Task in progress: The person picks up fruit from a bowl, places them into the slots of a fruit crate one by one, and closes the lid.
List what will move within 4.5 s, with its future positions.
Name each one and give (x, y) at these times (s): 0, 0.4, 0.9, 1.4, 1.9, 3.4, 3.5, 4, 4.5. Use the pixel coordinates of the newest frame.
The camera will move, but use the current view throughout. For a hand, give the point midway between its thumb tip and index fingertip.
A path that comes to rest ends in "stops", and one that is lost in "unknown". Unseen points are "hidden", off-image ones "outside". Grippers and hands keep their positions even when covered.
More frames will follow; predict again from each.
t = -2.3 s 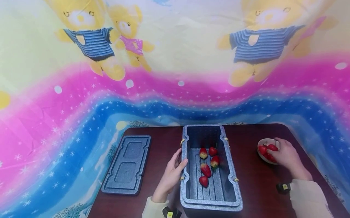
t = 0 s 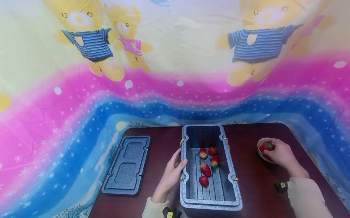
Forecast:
red strawberry with green leaves: (269, 146) (268, 139) (264, 128) (258, 122) (250, 119) (221, 122) (219, 122) (212, 126) (208, 130)
right hand: (267, 147) (267, 139) (264, 129) (257, 123) (249, 121) (221, 124) (219, 125) (212, 129) (207, 134)

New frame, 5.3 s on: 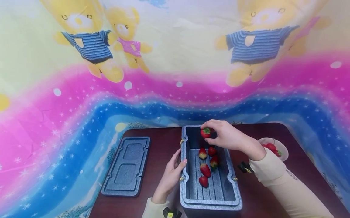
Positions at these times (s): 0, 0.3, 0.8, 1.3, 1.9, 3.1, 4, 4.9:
red strawberry with green leaves: (206, 133) (206, 133) (206, 136) (205, 138) (205, 140) (192, 152) stops
right hand: (205, 136) (206, 136) (205, 139) (204, 141) (203, 143) (204, 145) (215, 136) (244, 122)

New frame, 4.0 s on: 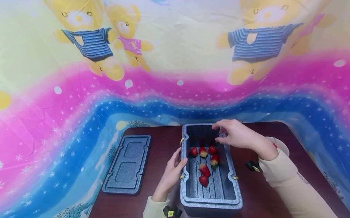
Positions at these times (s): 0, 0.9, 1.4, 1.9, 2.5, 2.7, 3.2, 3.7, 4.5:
right hand: (216, 135) (245, 121) (256, 121) (269, 120) (275, 128) (275, 130) (275, 137) (271, 145) (272, 150)

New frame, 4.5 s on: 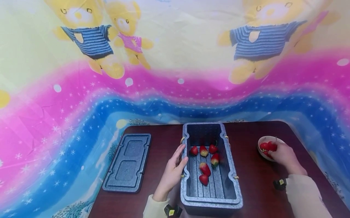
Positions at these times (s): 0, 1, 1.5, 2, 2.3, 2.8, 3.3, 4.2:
red strawberry: hidden hidden hidden hidden hidden (271, 144) (272, 143) (276, 137)
right hand: (273, 149) (274, 152) (273, 155) (272, 155) (272, 154) (274, 150) (275, 145) (276, 139)

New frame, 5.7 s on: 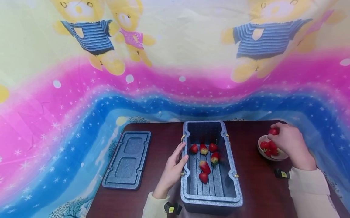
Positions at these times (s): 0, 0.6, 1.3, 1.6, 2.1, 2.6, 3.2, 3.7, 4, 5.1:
red strawberry: (274, 131) (271, 129) (264, 127) (260, 126) (251, 124) (244, 123) (236, 122) (229, 121) (226, 121) (213, 126)
right hand: (272, 133) (269, 130) (262, 128) (257, 127) (249, 125) (242, 124) (234, 122) (228, 122) (224, 123) (211, 128)

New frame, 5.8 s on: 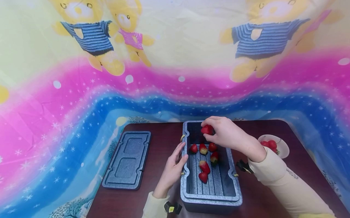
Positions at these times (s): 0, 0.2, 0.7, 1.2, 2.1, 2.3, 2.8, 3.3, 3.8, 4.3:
red strawberry: (207, 130) (206, 131) (204, 133) (205, 135) (195, 161) stops
right hand: (205, 133) (204, 134) (203, 137) (202, 138) (204, 137) (206, 135) (218, 128) (237, 121) (263, 118) (274, 119)

